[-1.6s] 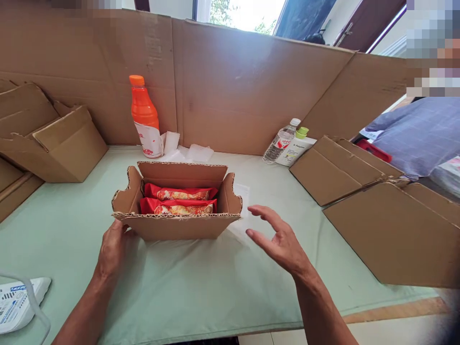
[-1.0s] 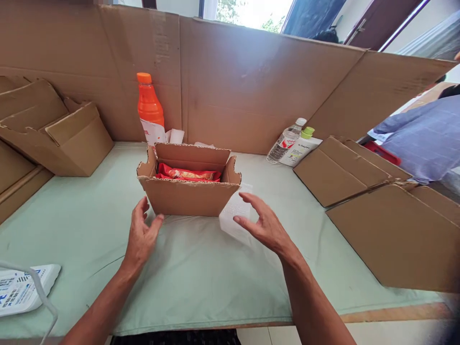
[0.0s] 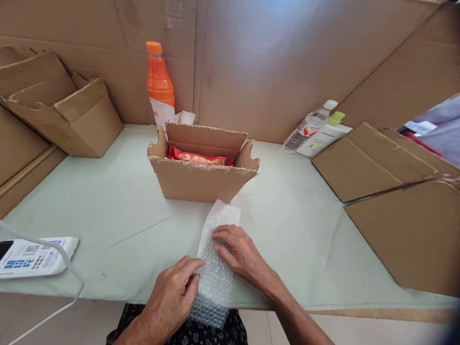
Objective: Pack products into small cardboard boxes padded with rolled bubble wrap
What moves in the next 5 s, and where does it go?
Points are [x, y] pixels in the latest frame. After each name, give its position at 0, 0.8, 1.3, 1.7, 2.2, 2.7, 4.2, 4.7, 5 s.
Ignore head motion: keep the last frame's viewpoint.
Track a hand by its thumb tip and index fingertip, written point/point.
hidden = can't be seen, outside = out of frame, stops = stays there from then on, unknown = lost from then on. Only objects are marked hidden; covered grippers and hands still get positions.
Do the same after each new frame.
bubble wrap strip: [214, 264] [209, 264] [207, 253] [204, 247] [202, 238] [200, 242] [195, 236] [196, 242] [195, 235]
left hand: [195, 275]/[206, 267] [193, 277]/[200, 273] [183, 259]/[186, 259] [180, 252]/[182, 247] [181, 255]/[183, 245] [176, 260]/[182, 250] [181, 248]/[186, 243] [184, 246]/[190, 242] [178, 241]/[171, 223]
right hand: [216, 250]/[208, 245] [231, 273]/[213, 252] [222, 292]/[206, 257] [227, 273]/[218, 249] [219, 235]/[213, 227] [207, 264]/[202, 254] [209, 260]/[203, 252] [208, 255]/[202, 245] [209, 244]/[205, 237]

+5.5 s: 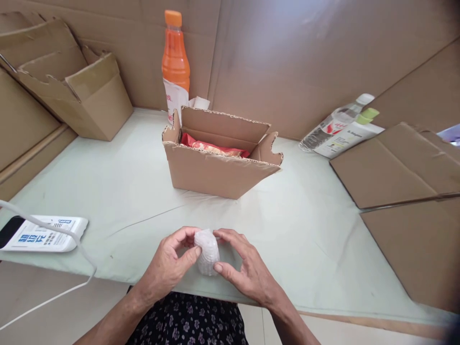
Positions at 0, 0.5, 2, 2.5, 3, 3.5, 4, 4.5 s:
cardboard box with red snack packs: [219, 159] [219, 159] [218, 160] [217, 159] [214, 160] [221, 160] [257, 178] [128, 159]
bubble wrap strip: [207, 251] [222, 243] [305, 191] [257, 110] [205, 167] [226, 177] [249, 188] [130, 160]
left hand: [201, 246]/[207, 237] [204, 231]/[210, 224] [189, 182]/[196, 177] [189, 183]/[196, 179] [191, 182]/[197, 177] [185, 166]/[174, 147] [206, 198]/[193, 168] [104, 205]/[72, 190]
right hand: [213, 262]/[211, 236] [222, 250]/[220, 251] [293, 194]/[288, 194] [253, 104]/[252, 116] [218, 166]/[215, 173] [254, 188]/[258, 176] [262, 205]/[265, 203] [164, 167]/[166, 159]

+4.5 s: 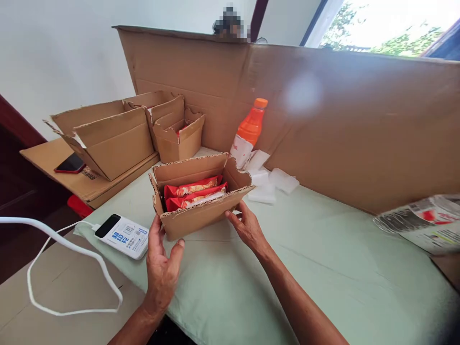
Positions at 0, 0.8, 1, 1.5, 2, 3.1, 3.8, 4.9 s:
cardboard box with red snack packs: [200, 196] [139, 171] stops
left hand: [181, 235]/[160, 213] [144, 197]/[117, 181] [139, 200]/[119, 186] [223, 258]/[223, 238] [285, 278]/[280, 260] [271, 283]/[272, 275] [270, 283]/[274, 276] [269, 283]/[270, 275]
right hand: [226, 211]/[226, 202] [170, 169]/[171, 165] [172, 180]/[172, 171] [223, 238]/[217, 226] [267, 265]/[262, 252] outside outside unknown

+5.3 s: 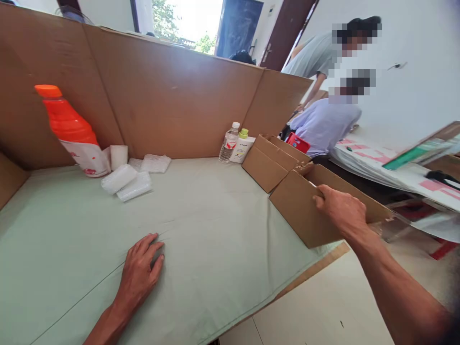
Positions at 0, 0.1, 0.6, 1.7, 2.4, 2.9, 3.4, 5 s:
cardboard box with white product carton: [323, 206] [312, 208] [188, 227] [180, 179] [175, 180] [187, 173] [185, 173] [181, 173]
bubble wrap strip: [119, 178] [119, 178] [119, 178] [117, 180] [128, 219] [139, 259] [134, 258] [149, 253]
left hand: [158, 253]/[163, 245] [157, 252]/[161, 244] [121, 277]/[128, 252] [125, 192]/[119, 184] unknown
right hand: [315, 194]/[314, 195] [307, 201]/[306, 200] [241, 230]/[229, 224] [202, 204]/[203, 197] [204, 206]/[203, 194] [201, 202]/[203, 198] [203, 204]/[204, 201] [180, 250]/[169, 242]

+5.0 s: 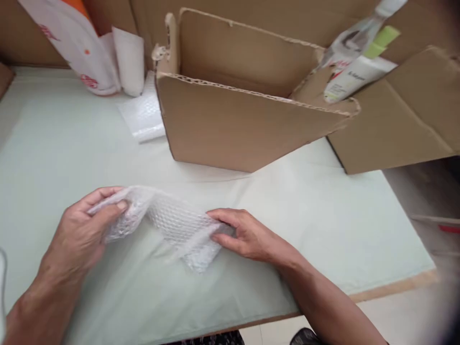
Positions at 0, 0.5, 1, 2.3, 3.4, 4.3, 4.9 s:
bubble wrap strip: [169, 220] [170, 209] [167, 216] [154, 261] [157, 253] [158, 245] [155, 249]
left hand: [129, 206]/[122, 198] [123, 200]/[121, 194] [115, 221]/[128, 201] [124, 312]/[135, 279] [122, 289]/[134, 270] [136, 305]/[139, 283] [143, 293]/[147, 276]
right hand: [210, 233]/[196, 218] [228, 197]/[225, 186] [207, 208]/[196, 198] [186, 295]/[183, 299] [182, 308]/[167, 296] [180, 292]/[166, 291] [177, 289]/[167, 284]

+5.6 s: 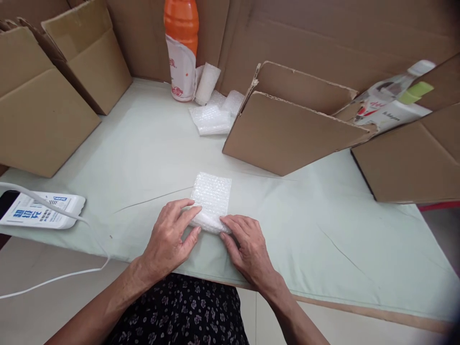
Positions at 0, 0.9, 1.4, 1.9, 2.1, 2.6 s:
left hand: [196, 222]/[202, 209] [201, 231]/[206, 217] [203, 222]/[207, 214] stops

